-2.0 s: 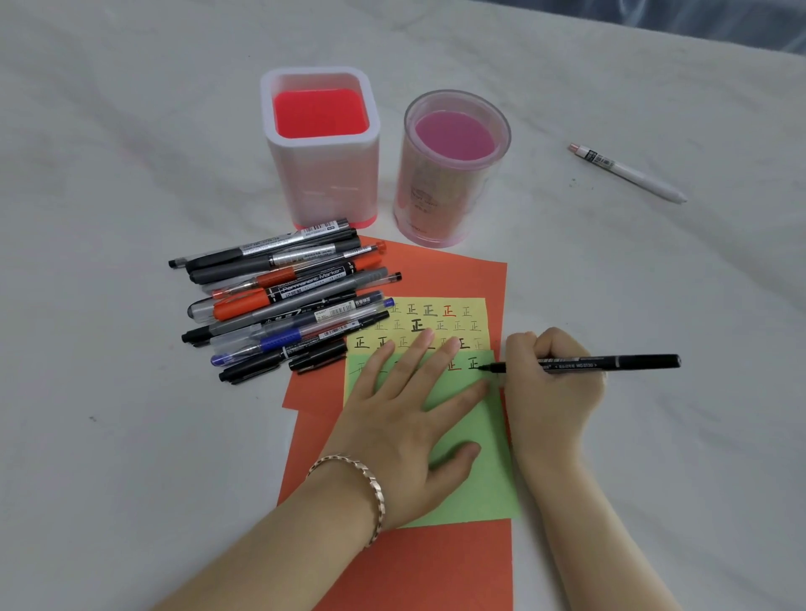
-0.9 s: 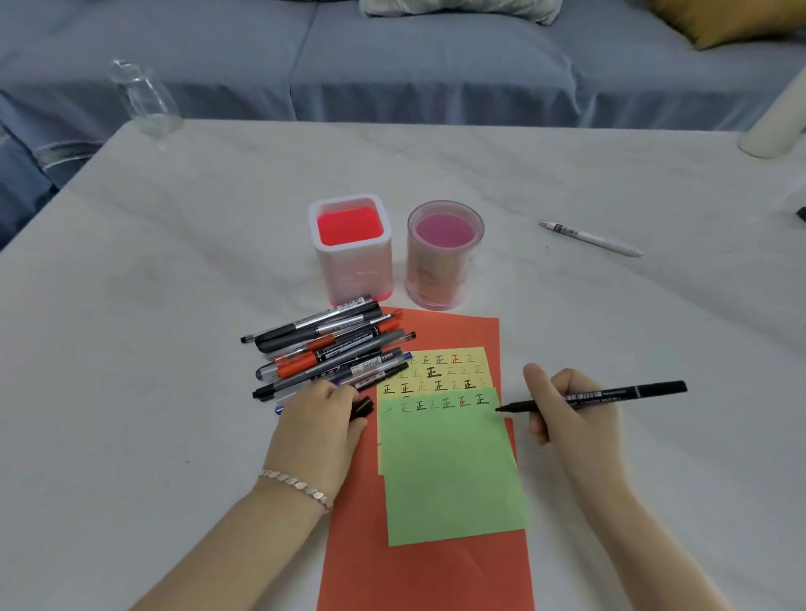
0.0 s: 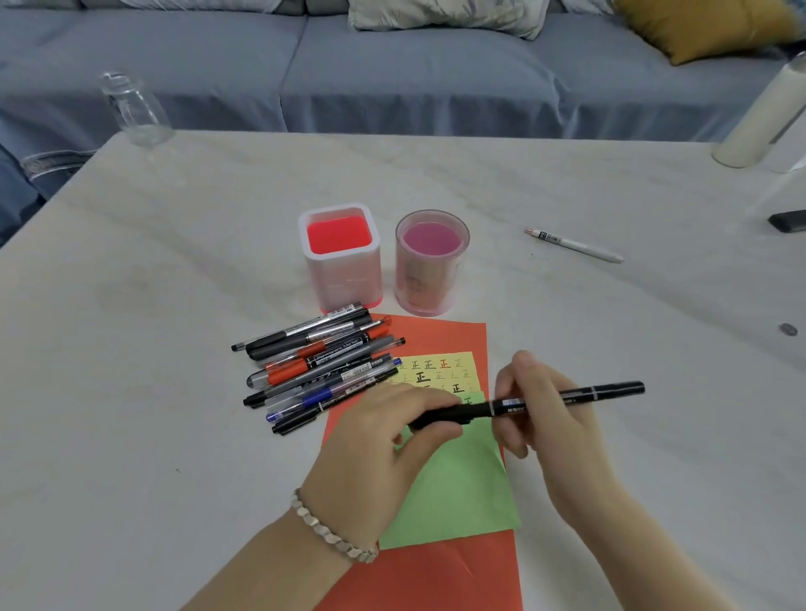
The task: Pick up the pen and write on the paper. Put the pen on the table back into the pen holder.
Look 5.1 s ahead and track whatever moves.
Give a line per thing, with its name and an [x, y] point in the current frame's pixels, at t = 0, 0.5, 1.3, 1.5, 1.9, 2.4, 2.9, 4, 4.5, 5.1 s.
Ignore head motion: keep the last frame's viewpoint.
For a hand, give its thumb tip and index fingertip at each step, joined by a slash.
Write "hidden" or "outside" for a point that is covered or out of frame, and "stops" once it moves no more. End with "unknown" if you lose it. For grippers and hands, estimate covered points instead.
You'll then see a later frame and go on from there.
black twin-tip marker: [542, 402] [476, 365] [324, 372] stops
black marker cap: [437, 417] [401, 389] hidden hidden hidden hidden hidden hidden hidden hidden
white click pen: [574, 246] [574, 246] [574, 246] [573, 242] [557, 269] [622, 316] [533, 339] [500, 400] [468, 408] [464, 406]
left hand: [466, 418]/[469, 404] [428, 379]/[436, 396] [497, 373]/[493, 337] [499, 372]/[496, 343] [492, 378]/[488, 357] [502, 357]/[500, 328] [391, 451]/[378, 395] [399, 467]/[383, 417] stops
right hand: [506, 344]/[493, 409] [423, 341]/[459, 372] [576, 298]/[562, 293] [598, 257]/[585, 232] [573, 268]/[571, 265] [610, 324]/[602, 302] [548, 268]/[544, 351] [426, 372]/[423, 390] [407, 392]/[421, 424] [404, 395]/[418, 425]

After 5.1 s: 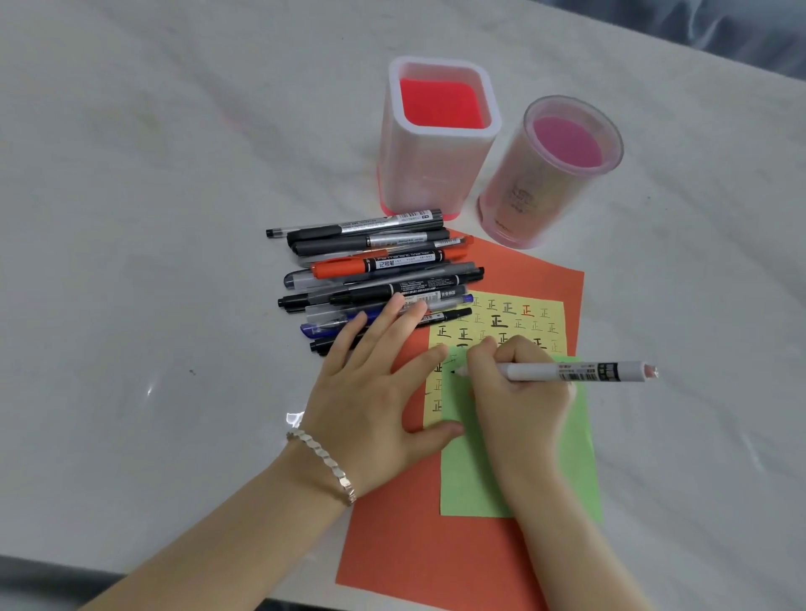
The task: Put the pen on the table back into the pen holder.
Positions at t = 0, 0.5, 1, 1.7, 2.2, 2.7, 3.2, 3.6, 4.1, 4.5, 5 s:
black twin-tip marker: [384, 290] [384, 290] [384, 290] [384, 290] [384, 290] [384, 290] [384, 290] [384, 290] [384, 290] [384, 311] [488, 229]
white click pen: [557, 372] [559, 371] [562, 372] [556, 370] [603, 366] [696, 363] [686, 276] [792, 36] [591, 154] stops
square white and red pen holder: [437, 139] [437, 139] [437, 139] [437, 139] [437, 139] [437, 139] [437, 139] [457, 142] [454, 153] stops
left hand: [464, 422]/[445, 353] [464, 421]/[444, 354] [465, 421]/[443, 354] [464, 421]/[442, 354] [465, 425]/[443, 356] [465, 425]/[440, 360] [498, 256]/[503, 200] [482, 142]/[471, 159] [407, 321]/[397, 266] [385, 303]/[369, 265] [431, 208]/[417, 151]
right hand: [486, 342]/[498, 382] [486, 346]/[500, 386] [488, 345]/[500, 384] [485, 343]/[499, 385] [510, 312]/[522, 350] [795, 236]/[675, 320] [718, 194]/[696, 204] outside/[786, 1] [559, 218]/[555, 184] [413, 374]/[420, 320] [455, 245]/[432, 262]

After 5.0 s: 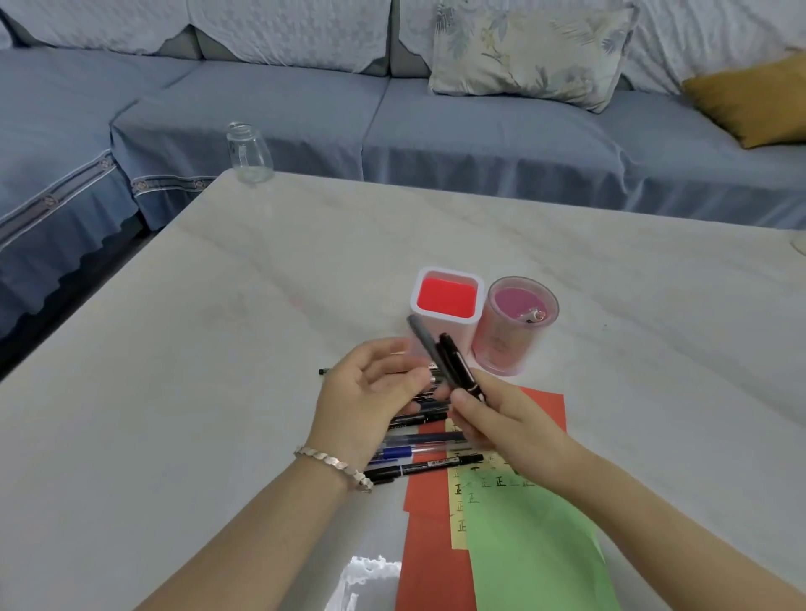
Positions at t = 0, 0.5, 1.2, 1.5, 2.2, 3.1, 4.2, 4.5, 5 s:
black twin-tip marker: [466, 377] [491, 390] [475, 291] [471, 300] [471, 300] hidden hidden hidden hidden
gray pen: [436, 354] [475, 383] [456, 302] [471, 310] stops
blue pen and clear pen bunch: [416, 447] [416, 447] [416, 447] [436, 448] [433, 415] [684, 348] [619, 264] [601, 240] [557, 248]
slim black marker: [422, 467] [422, 467] [422, 467] hidden hidden [646, 352] [490, 240] [456, 271] [438, 279]
black pen: hidden hidden [422, 418] [428, 422] hidden [513, 275] hidden hidden hidden
left hand: [428, 369]/[416, 338] [483, 348]/[498, 339] [417, 457]/[405, 429] [412, 441]/[404, 421] [423, 421]/[426, 389] [501, 272]/[511, 256] [499, 229]/[505, 211] [459, 266]/[463, 232] [432, 282]/[445, 268]
right hand: [446, 388]/[433, 401] [446, 376]/[452, 398] [466, 290]/[478, 265] [492, 388]/[477, 379] [480, 421]/[458, 408] [619, 356]/[597, 339] [576, 292]/[558, 310] [551, 262]/[551, 268] [527, 247]/[537, 278]

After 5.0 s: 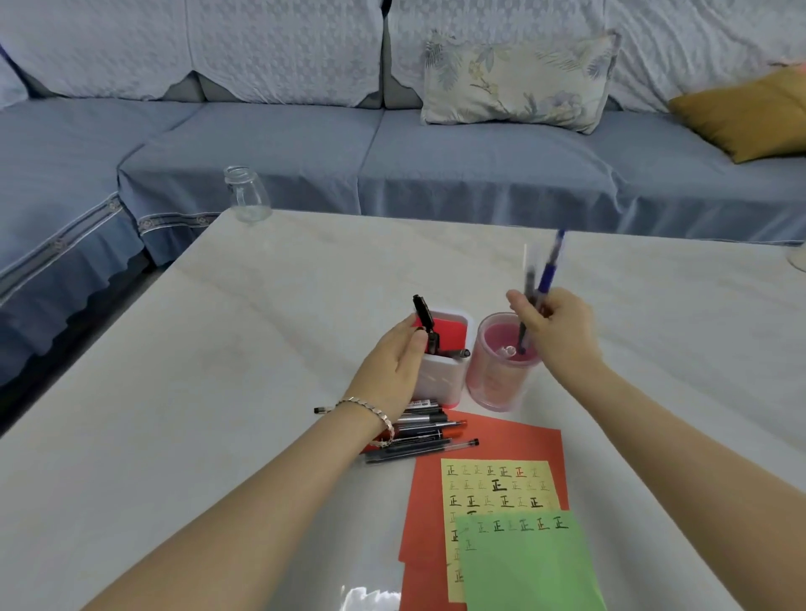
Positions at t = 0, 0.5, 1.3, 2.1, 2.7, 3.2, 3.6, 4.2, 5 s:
blue pen and clear pen bunch: [539, 290] [527, 353] stops
orange-red marker: [395, 442] [395, 442] [387, 443] [443, 452] [432, 458] [462, 433] [391, 276] [417, 343] [417, 343]
pair of clear gel pens: [422, 450] [422, 450] [388, 464] [465, 437] [461, 439] [502, 416] [563, 303] [531, 345] [531, 345]
red gel pen and dark pen bunch: hidden hidden hidden [334, 468] [334, 468] [334, 468] [334, 468] [334, 468] [368, 465]
peach pen with clear cap: hidden hidden [351, 440] [351, 440] [351, 440] [351, 440] [351, 440] [351, 440] [369, 436]
left hand: [418, 326]/[432, 310] [395, 448]/[389, 424] [379, 464]/[377, 425] [457, 408]/[471, 404] [458, 427]/[464, 422] [487, 401]/[502, 385] [401, 278]/[391, 239] [394, 378]/[396, 336] [355, 427]/[364, 424]
right hand: [511, 287]/[524, 316] [529, 311]/[529, 314] [430, 511]/[428, 486] [425, 443]/[437, 493] [445, 434]/[452, 472] [478, 426]/[470, 427] [542, 296]/[533, 315] [494, 402]/[490, 380] [413, 457]/[412, 469]

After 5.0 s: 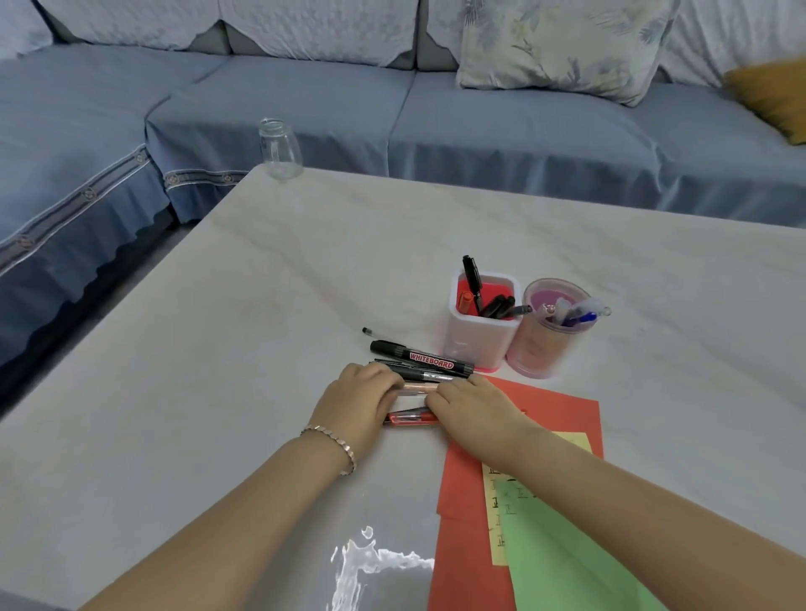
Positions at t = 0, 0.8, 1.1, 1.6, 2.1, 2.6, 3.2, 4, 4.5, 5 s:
red gel pen and dark pen bunch: [412, 417] [587, 435] [605, 416] [614, 271] [603, 298] stops
peach pen with clear cap: [416, 388] [484, 398] [504, 388] [486, 277] [529, 259] [609, 245] [575, 291] stops
bunch of black markers: [422, 363] [422, 363] [422, 363] [422, 363] [422, 363] [422, 363] [443, 372] [502, 374] [529, 426] [542, 429]
thin clear pen with black end: [375, 334] [375, 334] [375, 334] [375, 334] [375, 334] hidden hidden [432, 361] [466, 383] [480, 391]
left hand: [396, 381]/[402, 380] [471, 358]/[476, 352] [493, 348]/[494, 327] [476, 271]/[477, 249] [520, 243]/[520, 204] [406, 347]/[407, 305] [423, 375]/[419, 354] [466, 369]/[439, 295] [521, 382]/[544, 393] [532, 383]/[549, 393]
right hand: [454, 413]/[450, 426] [549, 376]/[516, 378] [563, 363]/[546, 382] [594, 260]/[599, 243] [546, 280]/[563, 214] [596, 262]/[610, 191] [598, 294]/[587, 274] [487, 404]/[500, 412] [506, 413]/[495, 425] [524, 424]/[512, 446]

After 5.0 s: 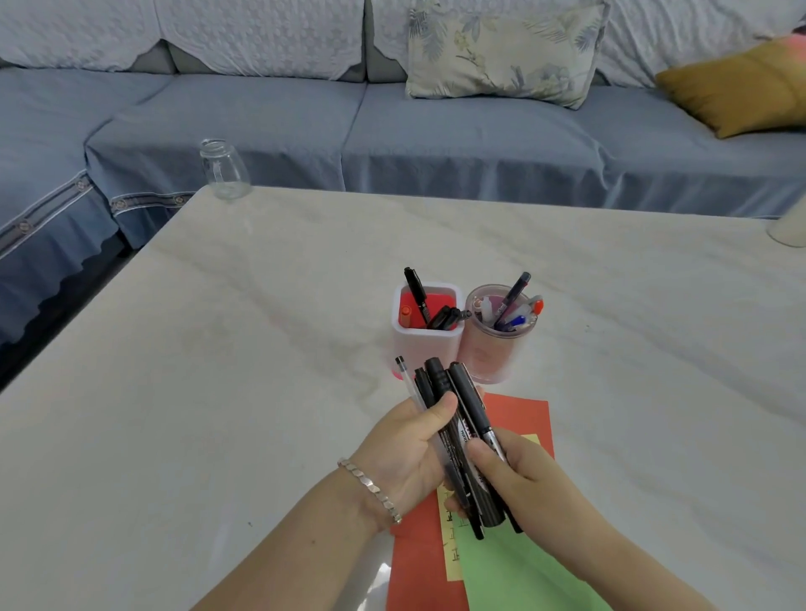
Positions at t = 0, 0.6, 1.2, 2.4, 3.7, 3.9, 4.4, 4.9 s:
bunch of black markers: [469, 443] [490, 426] [494, 325] [546, 229] [517, 259] [520, 263] [528, 270] [515, 282]
thin clear pen with black end: [422, 406] [411, 388] [420, 291] [417, 270] hidden hidden hidden hidden
left hand: [464, 395]/[487, 403] [428, 350]/[447, 357] [496, 268]/[489, 280] [417, 282]/[434, 274] [450, 296]/[441, 264] [479, 297]/[467, 260] [528, 306]/[495, 308] [497, 328]/[485, 315]
right hand: [463, 436]/[453, 460] [470, 443]/[477, 436] [433, 362]/[467, 365] [513, 224]/[508, 228] [502, 229]/[497, 234] [499, 243]/[501, 244] [535, 243]/[524, 225] [521, 273]/[500, 247]

